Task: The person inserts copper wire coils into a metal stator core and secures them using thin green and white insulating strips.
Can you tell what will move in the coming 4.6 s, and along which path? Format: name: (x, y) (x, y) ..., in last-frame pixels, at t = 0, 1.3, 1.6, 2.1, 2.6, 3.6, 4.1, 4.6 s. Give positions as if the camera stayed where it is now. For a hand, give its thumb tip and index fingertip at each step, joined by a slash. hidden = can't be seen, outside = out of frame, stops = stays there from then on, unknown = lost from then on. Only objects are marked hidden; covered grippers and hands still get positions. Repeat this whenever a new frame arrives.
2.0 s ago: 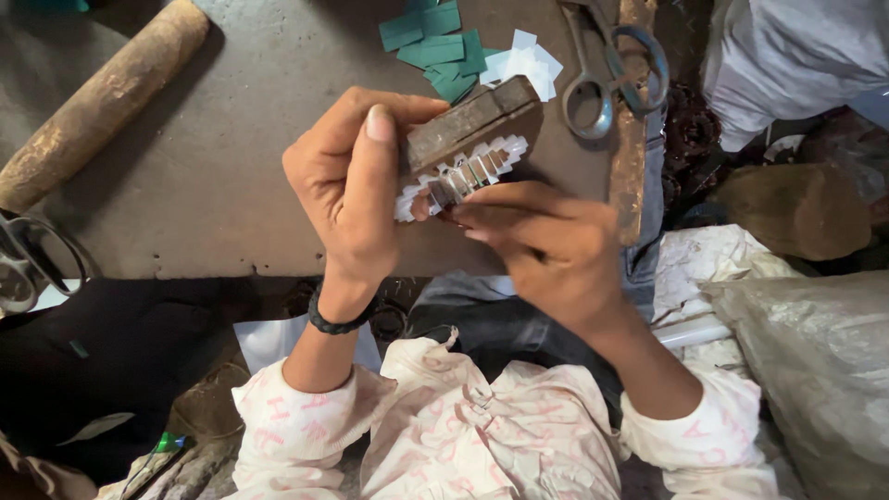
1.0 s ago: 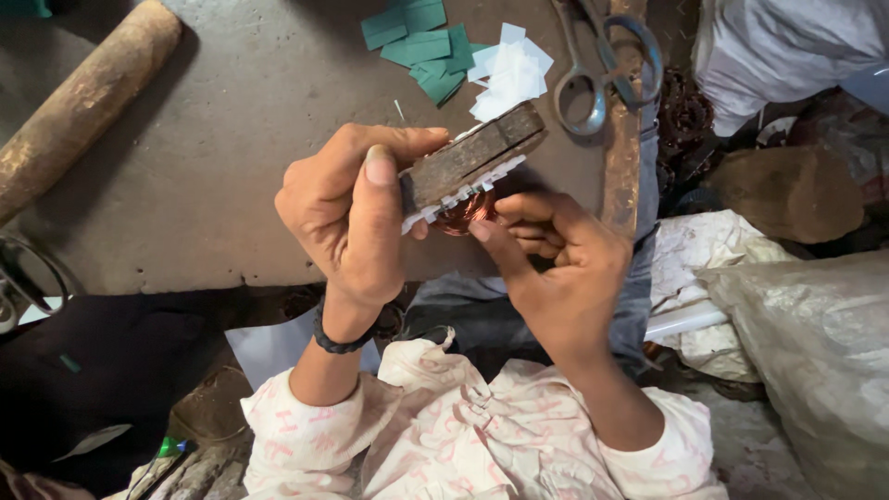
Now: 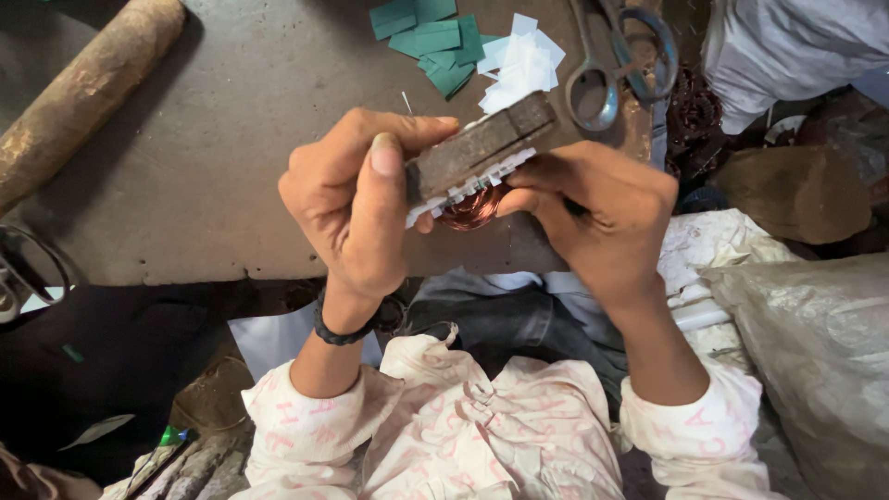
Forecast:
metal stator core: (479, 156) (466, 150) (467, 158) (476, 236) (423, 271) (427, 156) (414, 146) (435, 140)
left hand: (385, 139)/(437, 145) (372, 123)/(423, 129) (377, 130)/(428, 136) (404, 167)/(440, 179) (384, 325)/(360, 245) (346, 112)/(383, 109) (310, 83)/(357, 83) (434, 261)/(350, 119)
right hand: (506, 185)/(526, 163) (492, 222)/(454, 202) (518, 224)/(461, 208) (582, 226)/(564, 219) (450, 342)/(448, 318) (489, 236)/(451, 222) (434, 241)/(436, 217) (439, 246)/(482, 187)

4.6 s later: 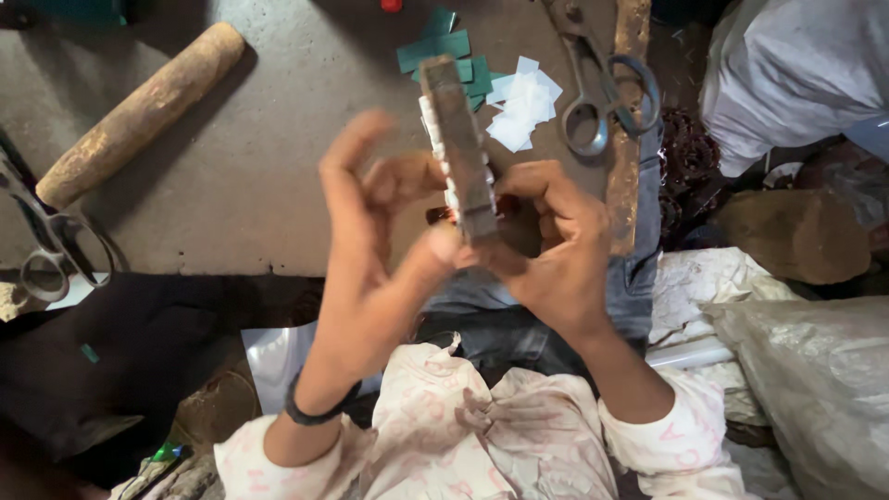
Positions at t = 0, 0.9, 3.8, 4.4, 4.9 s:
metal stator core: (460, 150) (441, 180) (497, 183) stops
long copper wire coil: hidden hidden outside (844, 77) (856, 17)
left hand: (458, 242)/(391, 128) (481, 255)/(445, 247) outside outside/(875, 4) outside
right hand: (456, 249)/(496, 198) (476, 247)/(503, 220) outside outside outside

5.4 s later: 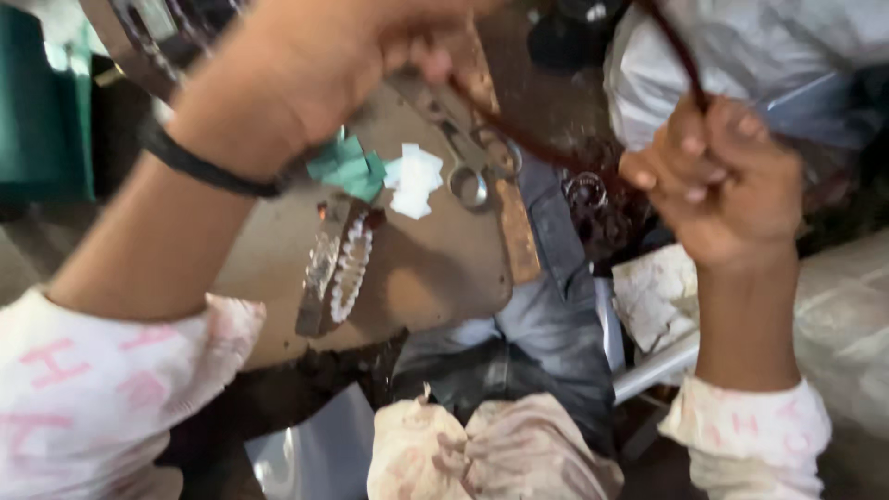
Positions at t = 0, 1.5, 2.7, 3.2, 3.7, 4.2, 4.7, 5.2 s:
long copper wire coil: (583, 76) (564, 102) (595, 314) (536, 269) (422, 249) (415, 242) (419, 239) (403, 241)
right hand: (725, 112)/(713, 161) (714, 119)/(684, 158) (605, 332)/(624, 279) (512, 294)/(527, 227) (404, 274)/(427, 211) (380, 310)/(377, 269) (388, 277)/(383, 256) (384, 268)/(383, 250)

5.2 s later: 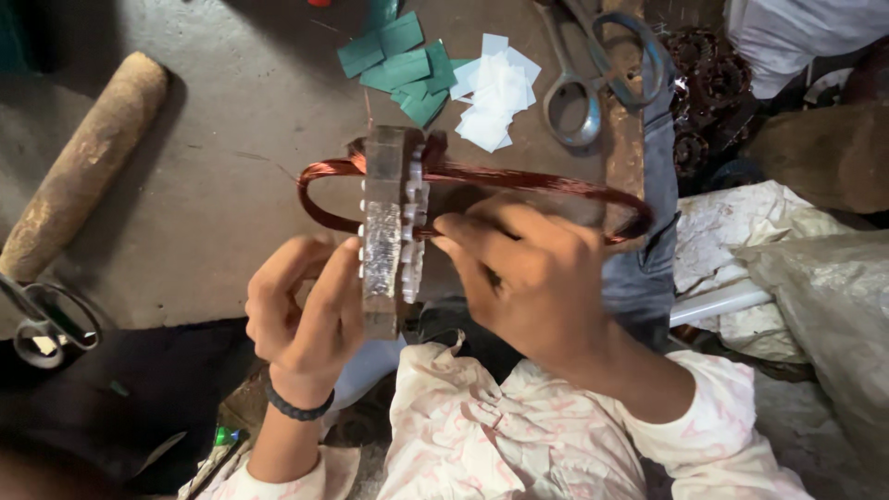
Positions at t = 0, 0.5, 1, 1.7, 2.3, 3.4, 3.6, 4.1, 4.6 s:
long copper wire coil: (475, 203) (461, 202) (467, 199) (451, 210) (455, 206) (453, 220) (454, 221) (465, 222) (466, 222)
left hand: (344, 243)/(347, 226) (348, 248)/(358, 217) (357, 254)/(366, 219) (355, 248)/(369, 222) (320, 205)/(301, 161) (360, 215)/(375, 175) (366, 228)/(378, 193) (364, 230)/(380, 199) (361, 213)/(379, 191)
right hand: (446, 237)/(447, 214) (440, 241)/(443, 218) (450, 237)/(453, 220) (444, 254)/(448, 223) (486, 213)/(491, 174) (475, 218)/(452, 187) (461, 219)/(445, 193) (458, 214)/(447, 193) (460, 206)/(453, 196)

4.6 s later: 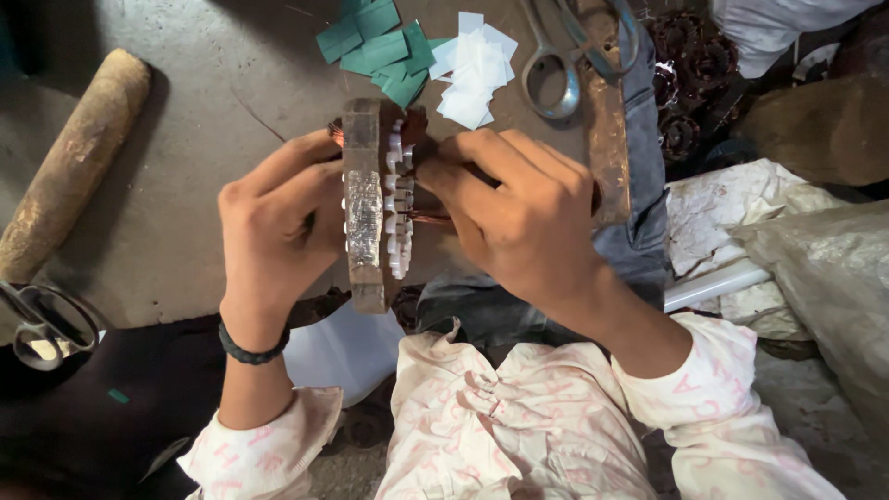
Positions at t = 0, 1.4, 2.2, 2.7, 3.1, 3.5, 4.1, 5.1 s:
metal stator core: (374, 204) (374, 204) (374, 204) (374, 204) (374, 204) (360, 204) (354, 219) (354, 219)
long copper wire coil: (444, 193) (440, 194) (437, 193) (427, 202) stops
green insulating strip: hidden hidden hidden (405, 11) (438, 180) (426, 167) (457, 315) (517, 285)
left hand: (343, 193)/(358, 168) (296, 169)/(295, 162) (287, 163)/(284, 156) (240, 178)/(240, 161) (297, 299)/(285, 204) (396, 303)/(328, 174) (471, 332)/(432, 304) (499, 294)/(506, 265)
right hand: (438, 178)/(430, 167) (380, 69)/(387, 43) (375, 60)/(380, 24) (411, 2)/outside (461, 170)/(433, 148) (455, 170)/(437, 147) (472, 329)/(472, 315) (478, 100)/(479, 83)

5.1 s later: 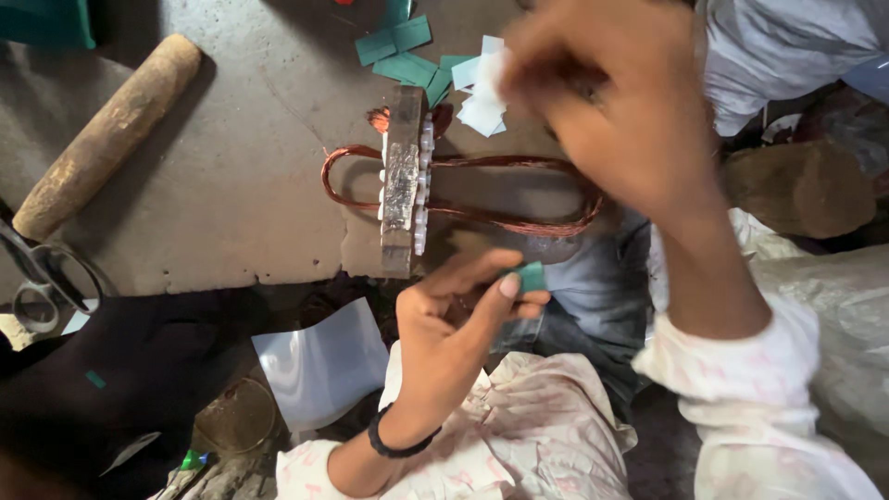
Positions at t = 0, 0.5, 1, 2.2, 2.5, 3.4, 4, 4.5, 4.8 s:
scissors with blue-tinted handles: (588, 32) (588, 32) (588, 32) (658, 80) (700, 280) (592, 329) (624, 303) (570, 34) (552, 28)
green insulating strip: (525, 278) (542, 256) (553, 251) (559, 202) (571, 198) (562, 209) (555, 219) (546, 246) (537, 244)
left hand: (508, 284)/(516, 259) (536, 266)/(534, 236) (540, 262)/(544, 235) (539, 211)/(546, 186) (552, 204)/(560, 181) (546, 213)/(552, 194) (541, 223)/(546, 201) (536, 245)/(533, 225) (533, 252)/(532, 243)
right hand: (513, 103)/(517, 87) (576, 260)/(574, 229) (572, 254)/(573, 233) (640, 140)/(636, 125) (649, 383)/(637, 336) (567, 384)/(583, 379) (612, 359)/(612, 364) (554, 68)/(567, 61) (550, 245)/(540, 220)

